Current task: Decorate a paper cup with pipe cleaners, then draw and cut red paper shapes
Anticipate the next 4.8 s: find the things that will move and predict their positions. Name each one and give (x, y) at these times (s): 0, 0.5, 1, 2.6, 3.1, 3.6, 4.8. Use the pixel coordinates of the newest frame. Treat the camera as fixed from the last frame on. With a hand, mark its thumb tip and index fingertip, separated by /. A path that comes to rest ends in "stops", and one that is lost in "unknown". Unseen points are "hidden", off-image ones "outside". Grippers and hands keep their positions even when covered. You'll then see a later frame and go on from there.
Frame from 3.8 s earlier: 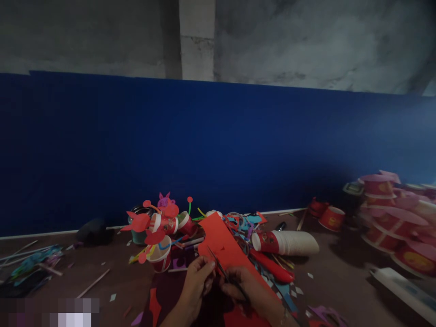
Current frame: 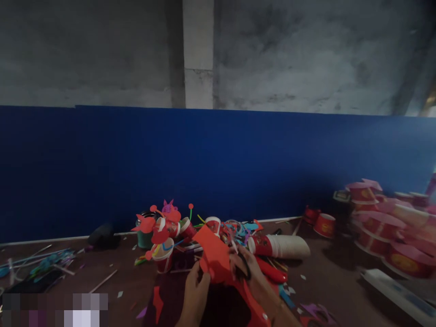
black-handled scissors: (240, 260) (231, 268) (222, 277) (220, 276) (219, 274) stops
large red paper sheet: (222, 259) (223, 254) (211, 245) (221, 249) stops
left hand: (210, 270)/(210, 263) (204, 262)/(199, 258) (199, 260)/(191, 254) (203, 261)/(195, 252) (203, 261)/(198, 251) (204, 261)/(201, 252) (206, 258)/(206, 263)

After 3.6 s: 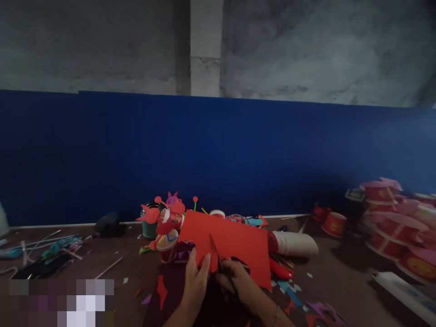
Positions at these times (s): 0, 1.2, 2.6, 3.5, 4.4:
black-handled scissors: (222, 267) (223, 265) (231, 269) (241, 274) (232, 259)
large red paper sheet: (226, 243) (226, 243) (236, 251) (243, 264) (239, 311)
small red paper cutout: (207, 256) (208, 256) (214, 263) (219, 275) (216, 267)
left hand: (208, 253)/(205, 244) (210, 251)/(209, 256) (212, 252)/(212, 262) (221, 261)/(224, 271) (222, 261)/(223, 260)
right hand: (212, 277)/(220, 281) (216, 275)/(221, 282) (228, 277)/(232, 287) (239, 285)/(245, 293) (221, 270)/(224, 260)

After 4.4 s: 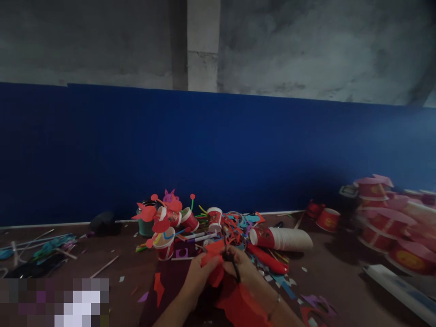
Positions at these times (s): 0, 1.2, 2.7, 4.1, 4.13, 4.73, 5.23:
black-handled scissors: (229, 255) (222, 262) stops
small red paper cutout: (213, 263) (206, 249) stops
left hand: (219, 258)/(220, 256) (211, 250)/(209, 260) (208, 249)/(207, 258) (210, 250)/(211, 251) stops
right hand: (218, 267)/(221, 257) (213, 264)/(215, 270) stops

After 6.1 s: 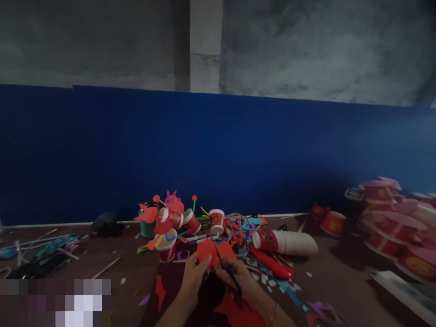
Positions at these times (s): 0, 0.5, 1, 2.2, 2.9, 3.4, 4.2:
left hand: (212, 254)/(209, 262) (212, 254)/(210, 260) (212, 251)/(210, 258) (212, 252)/(212, 256) (211, 252)/(211, 255) (213, 252)/(211, 261) (212, 253)/(206, 271)

